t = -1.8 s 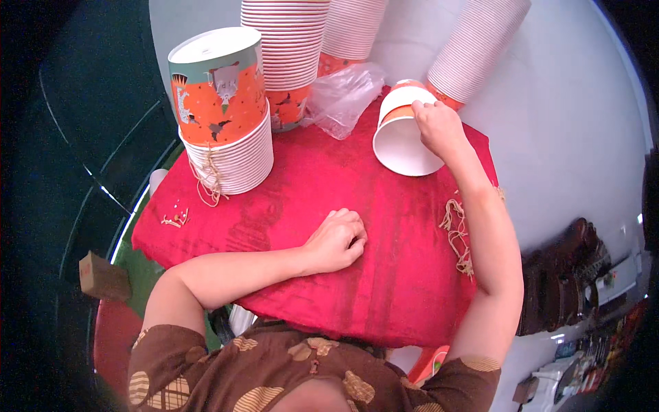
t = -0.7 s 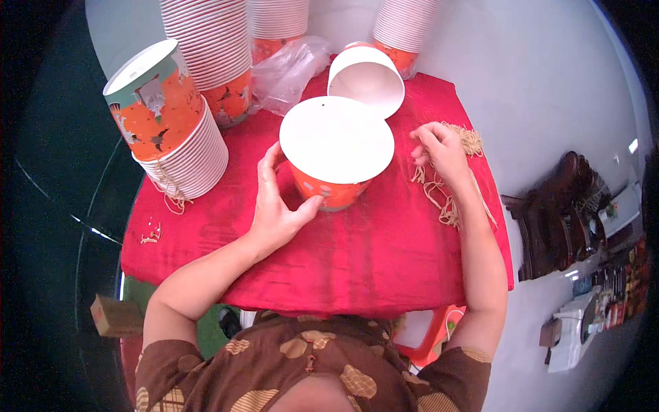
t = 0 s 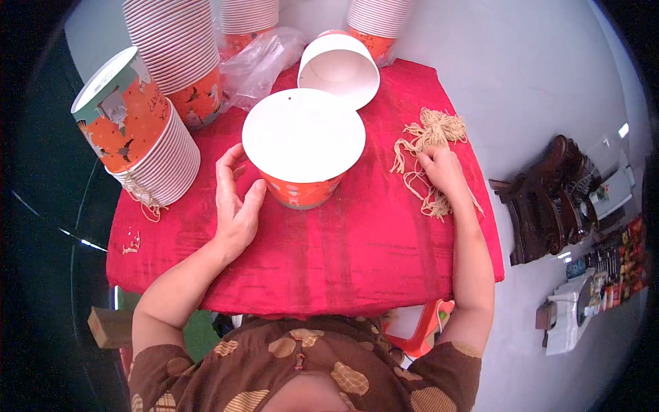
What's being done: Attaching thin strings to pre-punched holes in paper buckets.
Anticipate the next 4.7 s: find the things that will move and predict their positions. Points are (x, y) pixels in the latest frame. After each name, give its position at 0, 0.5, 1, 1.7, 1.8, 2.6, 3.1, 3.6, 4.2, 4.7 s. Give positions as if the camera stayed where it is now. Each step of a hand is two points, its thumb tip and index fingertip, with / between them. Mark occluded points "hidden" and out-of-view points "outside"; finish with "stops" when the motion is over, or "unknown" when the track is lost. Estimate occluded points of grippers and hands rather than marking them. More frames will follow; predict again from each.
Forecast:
thin tan string: hidden hidden (332, 224) (332, 201) (331, 205) (338, 199) (332, 193) (332, 194) stops
left hand: (262, 181)/(241, 144) (264, 187)/(235, 137) (267, 174)/(248, 158) (307, 232)/(305, 197) (312, 234)/(307, 191) (304, 226)/(304, 230) (295, 209)/(297, 220) (295, 205)/(296, 229) (293, 210)/(292, 223) (294, 217)/(292, 225)
right hand: (420, 156)/(424, 160) (378, 190)/(379, 192) (330, 205)/(331, 213) (347, 184)/(339, 193) (341, 193)/(333, 202) (310, 221)/(307, 213) (318, 216)/(321, 217) (317, 217)/(319, 217) (312, 223)/(313, 221) (311, 223)/(309, 221)

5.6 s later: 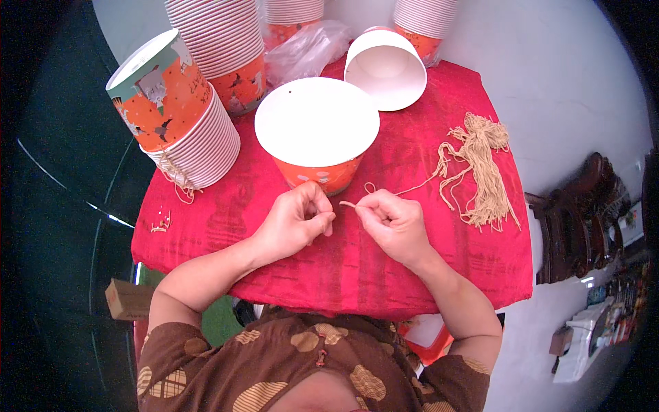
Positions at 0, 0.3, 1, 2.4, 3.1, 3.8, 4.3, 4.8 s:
orange printed paper bucket: (317, 137) (317, 137) (317, 137) (317, 137) (317, 137) (317, 137) (317, 137) (319, 167)
thin tan string: (373, 188) (372, 188) (364, 179) (365, 199) (367, 205) (364, 198) (362, 201) (360, 205)
left hand: (332, 216)/(325, 214) (338, 215)/(329, 215) (335, 216)/(328, 219) (343, 185)/(333, 199) (321, 150)/(314, 155) (335, 148)/(351, 139) (329, 155)/(351, 146) (341, 164)/(351, 159)
right hand: (360, 210)/(361, 212) (376, 197)/(381, 200) (372, 178)/(377, 183) (357, 202)/(361, 194) (371, 187)/(374, 191) (371, 175)/(375, 182) unknown

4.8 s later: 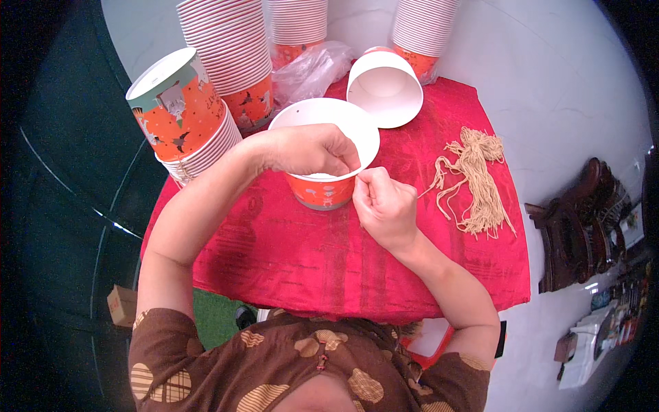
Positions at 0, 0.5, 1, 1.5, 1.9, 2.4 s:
orange printed paper bucket: (324, 179) (324, 149) (321, 146) (321, 153) (332, 151) (330, 151)
thin tan string: (361, 214) (368, 238) (354, 234) (366, 224) (366, 223) (372, 220)
left hand: (344, 177)/(353, 173) (348, 203)/(346, 201) (337, 183)/(331, 184) (335, 202)/(331, 202) (354, 201)/(349, 198) (355, 190)/(351, 198)
right hand: (360, 179)/(367, 184) (368, 188)/(368, 213) (353, 178)/(365, 193) (363, 183)/(373, 196) (366, 184)/(379, 197) (370, 199)/(378, 208)

